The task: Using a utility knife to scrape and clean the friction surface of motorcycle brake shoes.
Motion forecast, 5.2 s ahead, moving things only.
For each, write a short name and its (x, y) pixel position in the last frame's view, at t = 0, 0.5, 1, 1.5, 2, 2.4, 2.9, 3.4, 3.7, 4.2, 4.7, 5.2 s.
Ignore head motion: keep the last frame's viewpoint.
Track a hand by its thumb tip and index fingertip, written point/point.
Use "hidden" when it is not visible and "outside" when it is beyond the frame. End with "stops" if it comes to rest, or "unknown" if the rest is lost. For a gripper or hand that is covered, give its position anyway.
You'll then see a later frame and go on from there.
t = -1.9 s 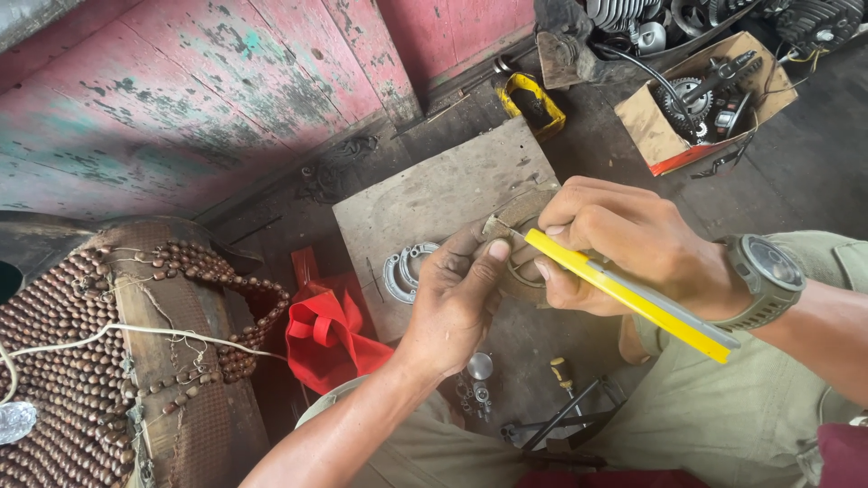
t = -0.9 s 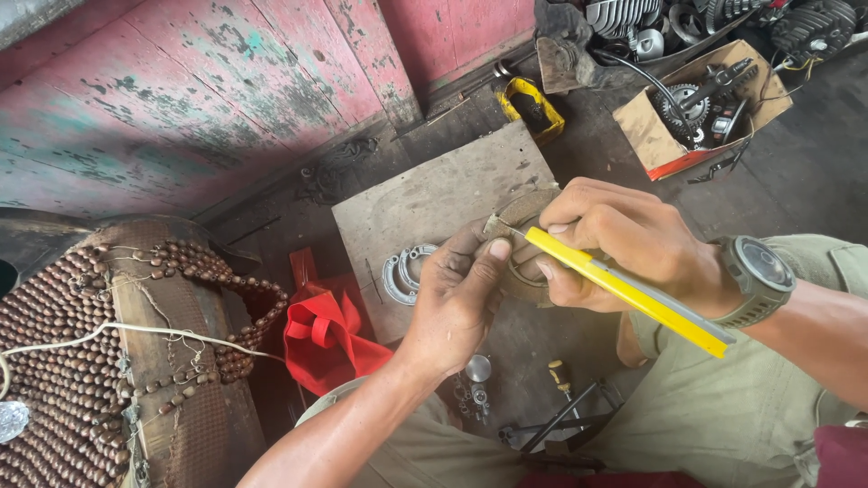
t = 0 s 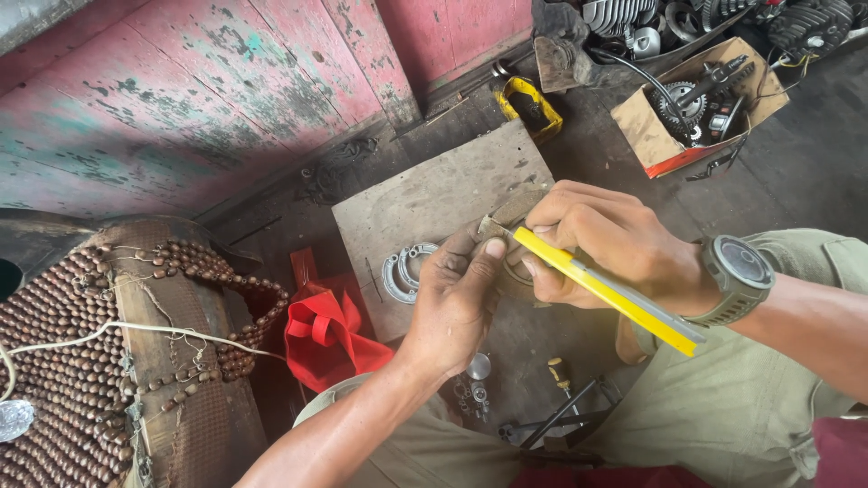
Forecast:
yellow utility knife: (604, 287) (600, 291) (611, 295) (609, 295) (614, 290) (615, 294) (609, 294) (607, 289) (605, 288) (598, 280) (650, 249) (633, 232)
brown ring-shaped friction plate: (530, 244) (532, 246) (534, 247) (532, 245) (534, 245) (533, 247) (532, 247) (531, 248) (532, 248) (533, 248) (551, 260) (547, 254)
left hand: (494, 248)/(507, 246) (498, 252)/(516, 240) (500, 253)/(515, 242) (498, 250)/(516, 238) (497, 249)/(515, 238) (495, 251)/(514, 225) (495, 252)/(513, 240) (498, 253)/(514, 236) (499, 254)/(515, 235) (499, 252)/(517, 239) (504, 256)/(532, 228) (505, 250)/(528, 219)
right hand: (528, 262)/(556, 248) (531, 251)/(557, 246) (535, 265)/(566, 258) (533, 264)/(568, 253) (534, 260)/(563, 246) (537, 264)/(567, 253) (533, 264)/(561, 253) (533, 261)/(556, 245) (532, 256)/(560, 243) (528, 256)/(550, 234) (570, 225)/(610, 189) (557, 209)/(589, 174)

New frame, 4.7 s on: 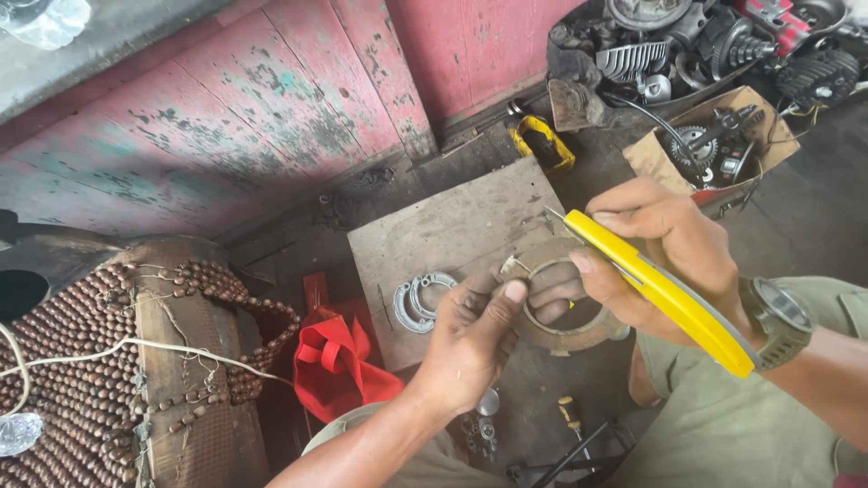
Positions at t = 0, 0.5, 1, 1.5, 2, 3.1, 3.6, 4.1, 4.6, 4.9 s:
yellow utility knife: (659, 287) (642, 271) (637, 247) (630, 253) (643, 321) (637, 308) (630, 315) (620, 326) (615, 326) (616, 332)
brown ring-shaped friction plate: (563, 294) (559, 288) (549, 262) (547, 255) (548, 268) (549, 270) (546, 270) (543, 276) stops
left hand: (518, 289)/(545, 263) (518, 283)/(541, 254) (519, 281)/(507, 258) (524, 286)/(517, 251) (514, 278)/(518, 262) (515, 281)/(519, 271) (512, 282)/(516, 275) (507, 283)/(516, 275) (511, 282)/(515, 284) (510, 286)/(514, 277)
right hand: (582, 262)/(621, 230) (569, 246)/(600, 215) (570, 218)/(604, 193) (580, 216)/(613, 186) (562, 288)/(578, 258) (556, 277)/(559, 254) (552, 278)/(560, 259) (542, 283)/(559, 274) stops

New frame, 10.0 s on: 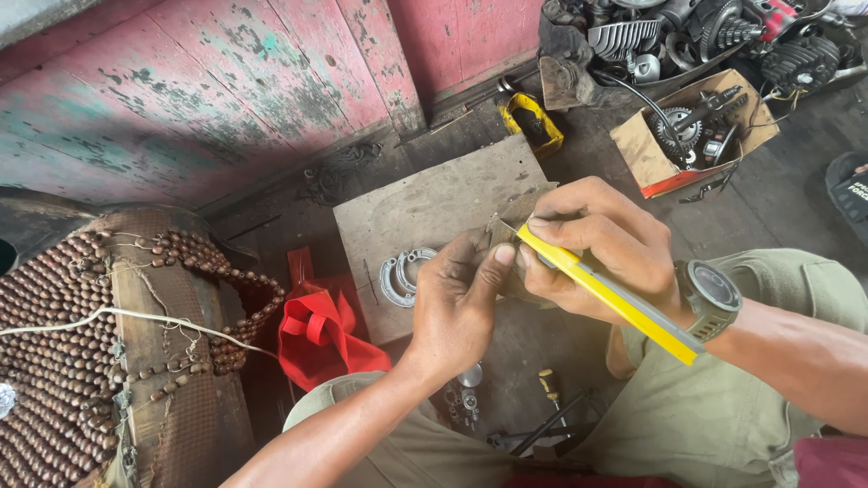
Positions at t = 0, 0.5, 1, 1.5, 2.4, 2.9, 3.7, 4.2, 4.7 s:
yellow utility knife: (605, 291) (618, 304) (615, 302) (610, 304) (603, 304) (596, 298) (609, 299) stops
left hand: (507, 255)/(514, 254) (502, 256)/(513, 264) (503, 257)/(510, 268) (505, 259)/(503, 275) (506, 258)/(505, 272) (507, 259)/(503, 275) (509, 259)/(512, 255) (507, 260)/(507, 272) (505, 258)/(510, 257)
right hand: (522, 244)/(542, 233) (530, 253)/(558, 251) (526, 251)/(551, 248) (524, 252)/(558, 250) (520, 251)/(555, 251) (518, 247)/(547, 244) (528, 248)/(558, 247) stops

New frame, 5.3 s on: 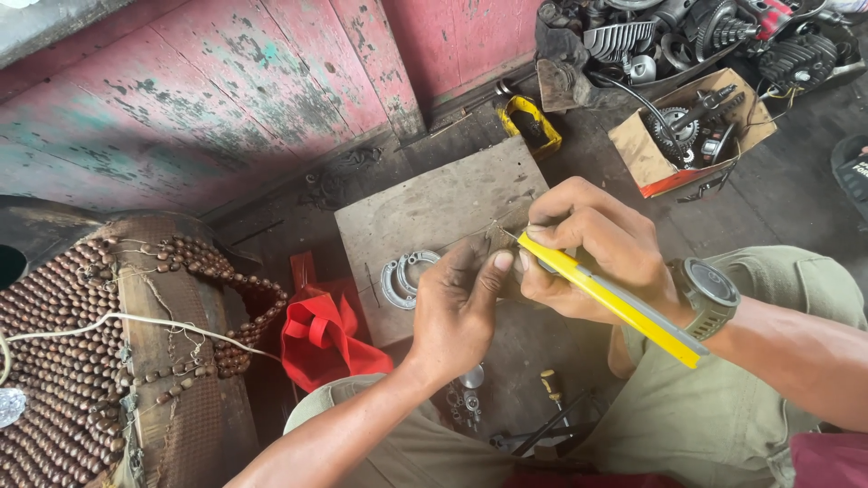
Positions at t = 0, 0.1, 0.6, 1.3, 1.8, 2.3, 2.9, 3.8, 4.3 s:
right hand: (524, 252)/(549, 243) (525, 256)/(554, 247) (525, 253)/(554, 244) (525, 252)/(551, 242) (522, 247)/(553, 242) (522, 249)/(550, 241) (520, 246)/(547, 240) (527, 254)/(564, 255) (527, 262)/(559, 257)

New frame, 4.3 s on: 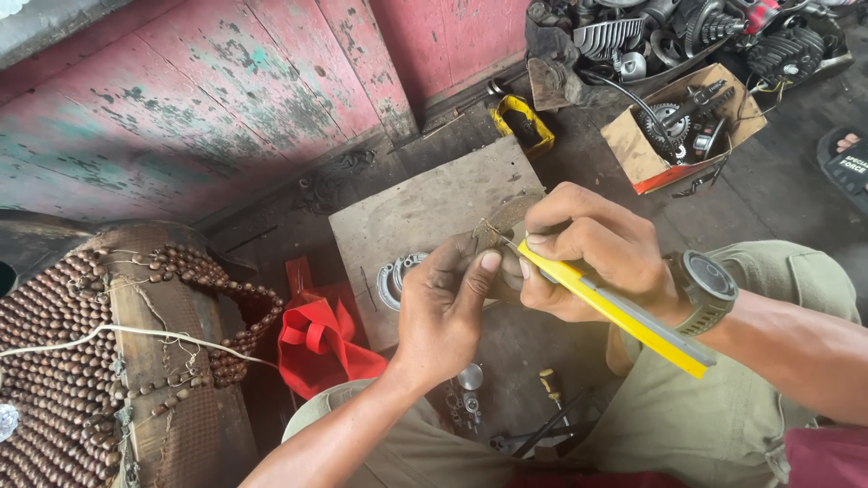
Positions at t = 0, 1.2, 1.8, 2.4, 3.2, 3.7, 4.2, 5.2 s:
yellow utility knife: (610, 305) (599, 309) (598, 307) (601, 300) (604, 300) (606, 302) (609, 305) (681, 252)
right hand: (520, 263)/(552, 257) (515, 257)/(545, 252) (516, 253)/(545, 251) (516, 250)/(543, 246) (515, 250)/(548, 246) (517, 253)/(551, 247) (518, 257)/(549, 251) (574, 232)/(599, 206)

